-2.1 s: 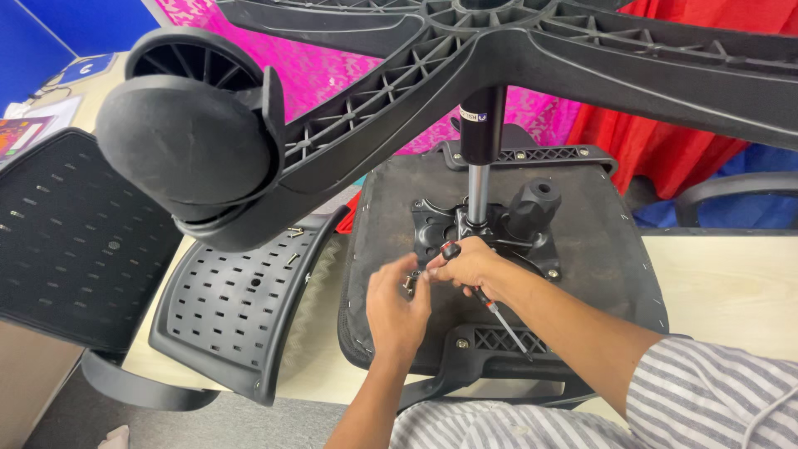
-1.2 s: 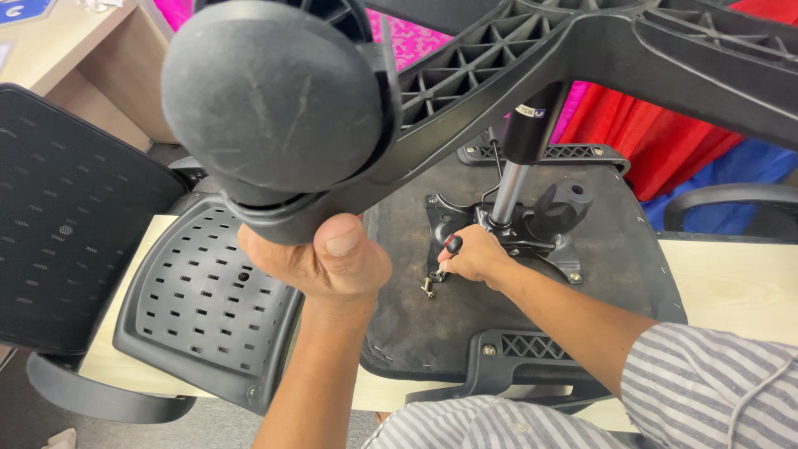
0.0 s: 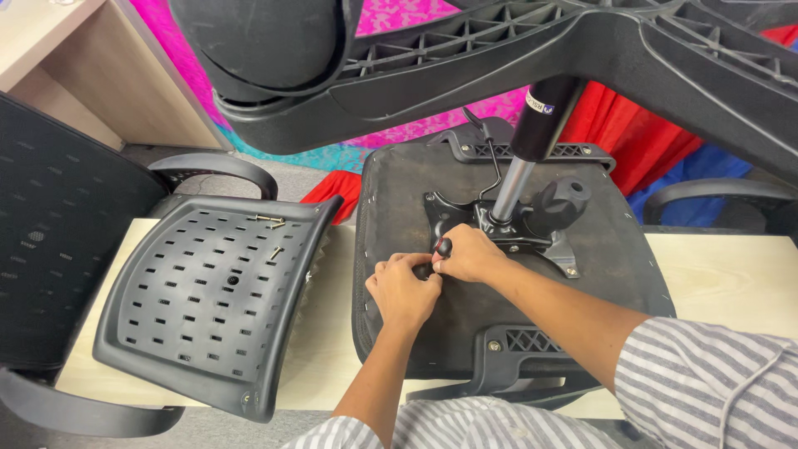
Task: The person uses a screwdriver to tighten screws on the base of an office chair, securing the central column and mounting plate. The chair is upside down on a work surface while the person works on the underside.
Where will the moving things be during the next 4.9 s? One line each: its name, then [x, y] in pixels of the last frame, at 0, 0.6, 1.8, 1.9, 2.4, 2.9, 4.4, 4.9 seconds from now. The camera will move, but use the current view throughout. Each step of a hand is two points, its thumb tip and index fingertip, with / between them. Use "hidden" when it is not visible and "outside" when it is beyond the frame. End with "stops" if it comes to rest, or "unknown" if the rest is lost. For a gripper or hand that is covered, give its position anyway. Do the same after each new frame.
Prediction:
screwdriver with red and black handle: [441, 252] [490, 257] [456, 215] stops
small metal screw: [435, 271] [437, 262] [438, 261] [438, 261] [443, 262] [443, 262] [441, 259] [447, 256]
right hand: [438, 268]/[440, 262] [448, 203]/[453, 220] [465, 198]/[444, 172] [459, 199]/[446, 176] [441, 214]/[436, 182] [448, 199]/[440, 164] [433, 213]/[445, 176] [447, 222]/[447, 179]

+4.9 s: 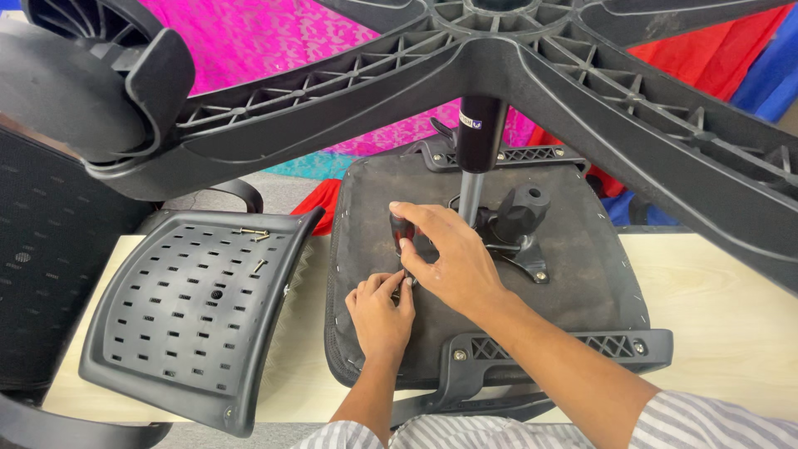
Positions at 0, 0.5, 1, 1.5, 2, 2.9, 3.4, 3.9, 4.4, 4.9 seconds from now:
screwdriver with red and black handle: [404, 241] [402, 245] [396, 251] [402, 243] [405, 239] [401, 247] [405, 243] [397, 250] [390, 252] [394, 244]
right hand: [403, 247]/[396, 206] [398, 256]/[396, 213] [390, 267]/[388, 215] [395, 251]/[395, 208] [402, 249]/[399, 203] [391, 221]/[382, 206] [401, 227]/[411, 220] [370, 240]/[405, 211] [378, 261]/[390, 248] [403, 228]/[369, 219]

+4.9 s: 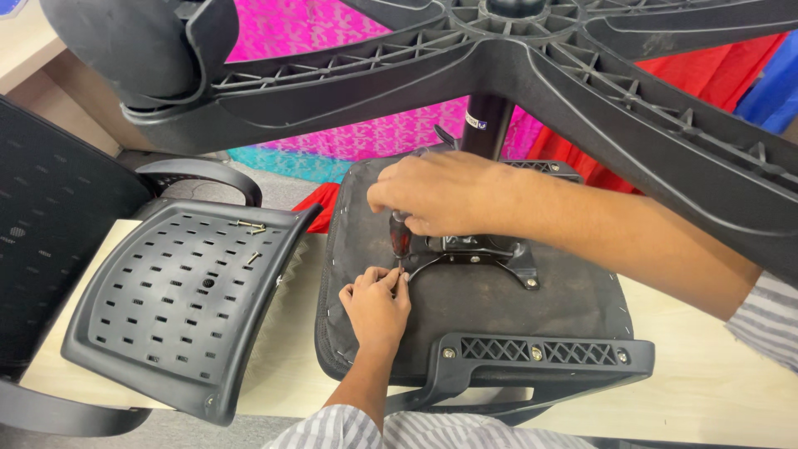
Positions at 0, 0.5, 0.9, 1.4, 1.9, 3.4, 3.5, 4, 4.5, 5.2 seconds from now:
right hand: [411, 221]/[380, 209] [393, 220]/[400, 196] [414, 224]/[419, 201] [397, 222]/[444, 205] [420, 227]/[400, 207] [408, 213]/[425, 198] [401, 215]/[429, 201] [413, 221]/[415, 197] [401, 217]/[437, 200] [423, 213]/[422, 203]

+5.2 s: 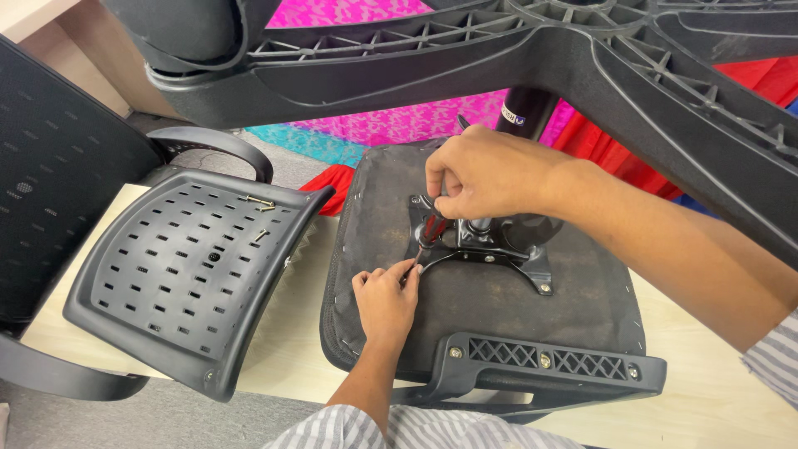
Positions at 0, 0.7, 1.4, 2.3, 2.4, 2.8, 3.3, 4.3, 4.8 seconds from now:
left hand: [418, 268]/[413, 262] [421, 269]/[413, 262] [418, 269]/[411, 262] [419, 267]/[411, 261] [418, 267]/[411, 261] [428, 279]/[397, 244] [425, 279]/[400, 252] [424, 273]/[420, 278] [425, 273]/[409, 271]
right hand: [448, 209]/[447, 198] [424, 210]/[466, 195] [445, 217]/[422, 194] [418, 197]/[434, 189] [424, 209]/[437, 192] [431, 219]/[441, 200] [425, 223]/[443, 203] [405, 218]/[450, 205] [405, 191]/[441, 193]

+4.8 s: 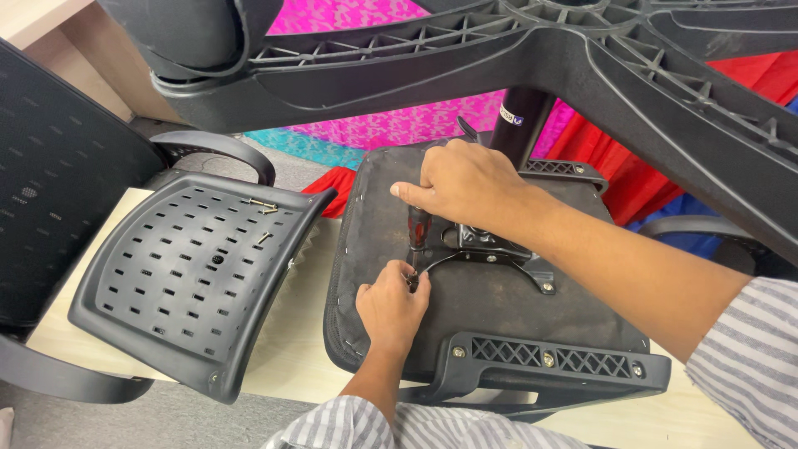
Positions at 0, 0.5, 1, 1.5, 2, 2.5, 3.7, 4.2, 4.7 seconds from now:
left hand: [424, 275]/[407, 274] [416, 271]/[409, 274] [415, 273]/[411, 271] [416, 277]/[411, 264] [422, 270]/[411, 271] [417, 272]/[413, 268] [416, 274]/[403, 248] stops
right hand: [399, 194]/[436, 195] [407, 197]/[424, 185] [424, 219]/[426, 194] [413, 230]/[438, 202] [410, 213]/[440, 201] [421, 234]/[413, 208] [407, 233]/[421, 208] [428, 242]/[416, 214] [426, 239]/[415, 217]

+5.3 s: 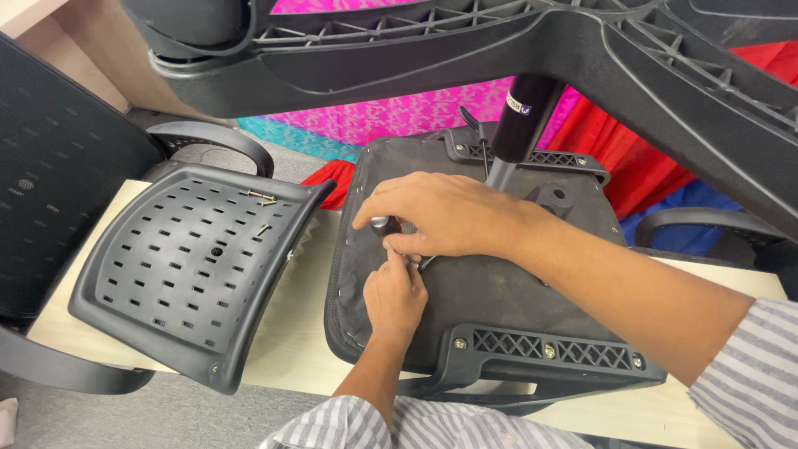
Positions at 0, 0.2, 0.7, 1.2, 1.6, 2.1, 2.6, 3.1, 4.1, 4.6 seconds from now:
screwdriver with red and black handle: [393, 237] [405, 235] [425, 229] [422, 224] [422, 216] [422, 209] [420, 214] [427, 218] [422, 227] [419, 226]
small metal screw: [411, 266] [411, 266] [421, 255] [415, 255] [412, 249] [412, 250] [413, 253] [414, 257] stops
left hand: [411, 265]/[397, 245] [414, 268]/[402, 240] [422, 258]/[416, 251] [408, 255]/[407, 252] [408, 255]/[406, 247] [409, 254]/[406, 249] [415, 258]/[412, 247] [417, 261]/[407, 251] [424, 260]/[407, 248] [417, 259]/[412, 255]
right hand: [396, 249]/[363, 227] [401, 230]/[383, 208] [405, 217]/[447, 209] [414, 210]/[408, 193] [411, 205]/[436, 195] [405, 206]/[439, 171] [428, 204]/[413, 184] [394, 189]/[450, 185] [408, 200]/[459, 195] [406, 217]/[414, 193]

